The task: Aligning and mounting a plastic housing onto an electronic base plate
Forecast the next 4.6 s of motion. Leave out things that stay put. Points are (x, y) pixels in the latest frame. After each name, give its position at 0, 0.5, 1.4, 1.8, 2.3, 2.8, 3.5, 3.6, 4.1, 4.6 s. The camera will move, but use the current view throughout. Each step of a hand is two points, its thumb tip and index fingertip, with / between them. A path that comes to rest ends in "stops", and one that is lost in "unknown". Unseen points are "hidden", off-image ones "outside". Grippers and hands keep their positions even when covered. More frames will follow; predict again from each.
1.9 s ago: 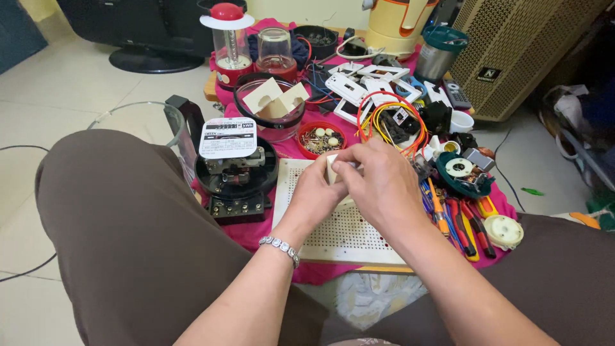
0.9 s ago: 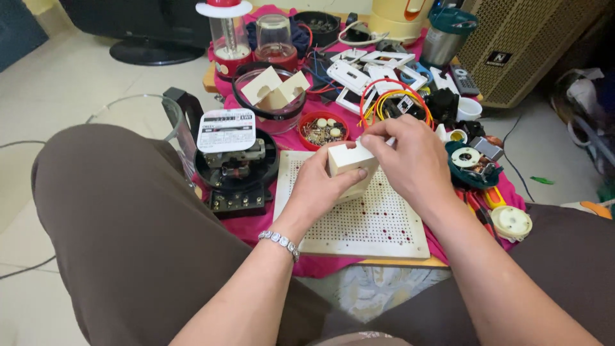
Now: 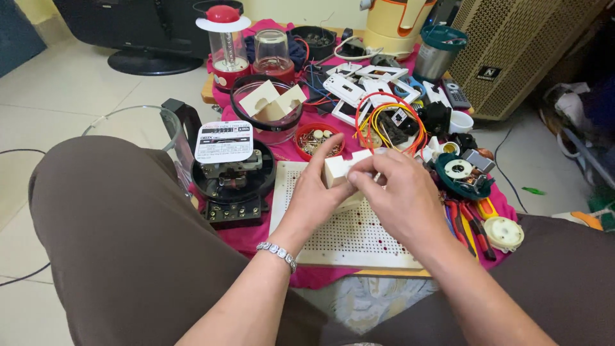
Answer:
cream rectangular plastic housing: (346, 173) (356, 175) (353, 179) (356, 184) (336, 183) (358, 180) (357, 180) (361, 180) (348, 182) (351, 193)
left hand: (364, 185)/(343, 134) (351, 192)/(336, 162) (342, 199)/(333, 180) (344, 200)/(332, 177) (344, 201)/(332, 178) (338, 200)/(333, 186) (341, 196)/(333, 182) (335, 194)/(331, 180) (343, 196)/(332, 177) (338, 180)/(320, 168)
right hand: (353, 177)/(354, 178) (381, 166)/(379, 153) (335, 183)/(334, 180) (387, 172)/(388, 169) (339, 165)/(339, 164) (327, 176)/(328, 171) (331, 175)/(331, 173) (322, 179)/(324, 176) (363, 172)/(363, 171) (400, 173)/(400, 170)

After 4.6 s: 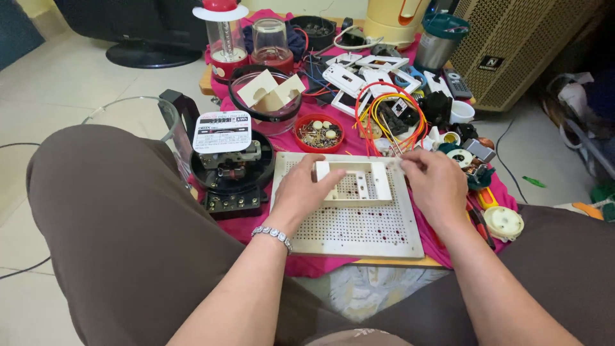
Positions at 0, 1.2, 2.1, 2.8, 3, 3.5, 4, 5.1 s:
cream rectangular plastic housing: (354, 184) (355, 184) (355, 182) (353, 177) (342, 178) (349, 173) (349, 174) (352, 180)
left hand: (341, 171)/(323, 159) (357, 203)/(332, 163) (356, 201)/(330, 161) (343, 207)/(323, 160) (348, 205)/(321, 162) (342, 200)/(320, 163) (346, 202)/(319, 164) (348, 205)/(320, 167)
right hand: (403, 164)/(403, 160) (386, 191)/(386, 189) (377, 171)/(377, 171) (345, 190)/(343, 191) (327, 171)/(327, 171) (331, 191)/(334, 192) (331, 190)/(332, 191) (322, 168)/(323, 169)

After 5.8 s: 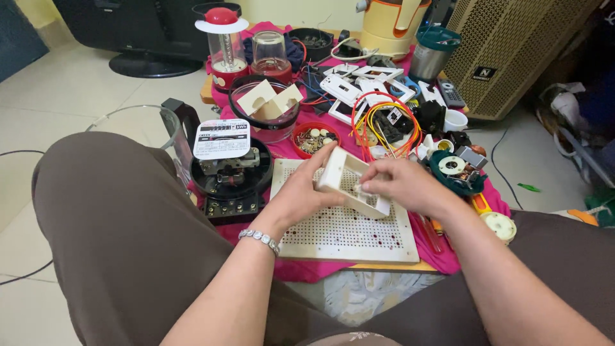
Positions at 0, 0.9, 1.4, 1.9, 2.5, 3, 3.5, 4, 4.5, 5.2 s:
cream rectangular plastic housing: (354, 184) (354, 173) stops
left hand: (350, 203)/(335, 141) (336, 193)/(333, 160) stops
right hand: (367, 190)/(363, 187) (370, 184)/(368, 182) (343, 197)/(341, 197) (357, 190)/(358, 191) (353, 192)/(356, 192) (358, 194)/(356, 192) (354, 192)/(354, 189) (356, 186)/(357, 185) (348, 190)/(350, 191) (354, 180)/(359, 184)

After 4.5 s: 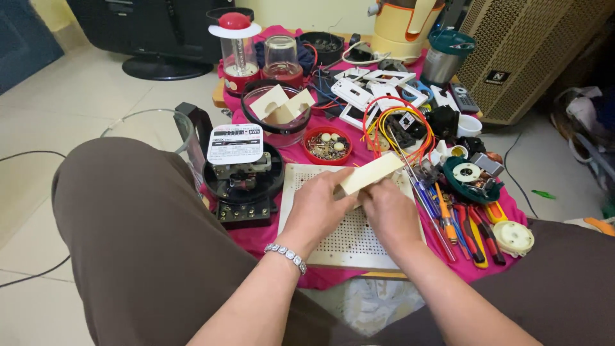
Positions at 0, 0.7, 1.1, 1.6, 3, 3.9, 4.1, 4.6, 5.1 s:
right hand: (362, 196)/(364, 197) (368, 186)/(373, 190) (369, 187)/(376, 190) (366, 191)/(376, 191) (371, 186)/(376, 187) (356, 209)/(351, 206) (356, 214)/(354, 205) (352, 210)/(357, 223) (355, 214)/(358, 223)

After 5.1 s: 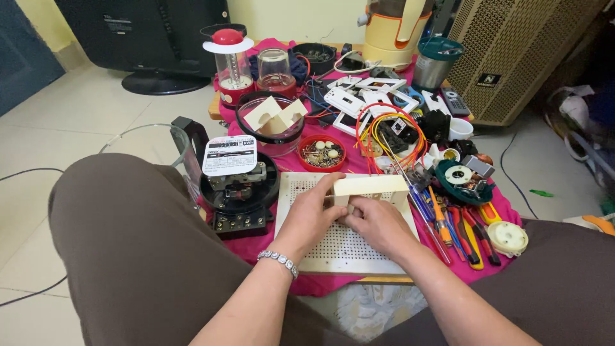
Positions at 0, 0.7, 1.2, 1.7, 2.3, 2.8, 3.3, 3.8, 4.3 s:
cream rectangular plastic housing: (370, 189) (372, 192) (374, 193) stops
right hand: (350, 219)/(353, 228) (356, 217)/(347, 219) (357, 217)/(354, 219) (360, 220)/(349, 207) (364, 219)/(354, 215) (358, 224)/(351, 217) (364, 228)/(352, 217) (360, 227)/(348, 222) (373, 221)/(361, 212)

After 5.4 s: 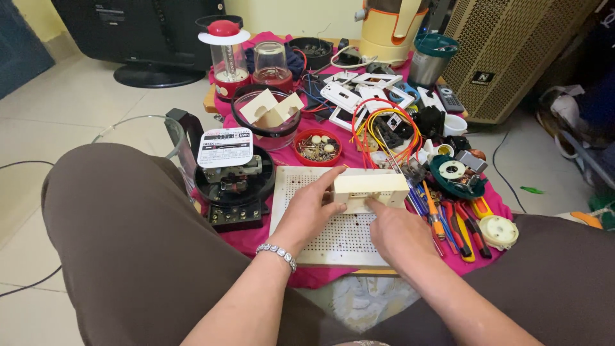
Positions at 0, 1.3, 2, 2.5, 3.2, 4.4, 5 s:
right hand: (379, 221)/(365, 205) (354, 222)/(345, 207) (352, 215)/(344, 212) (339, 209)/(339, 214) (351, 204)/(349, 200) (348, 205)/(344, 212) (352, 202)/(352, 199)

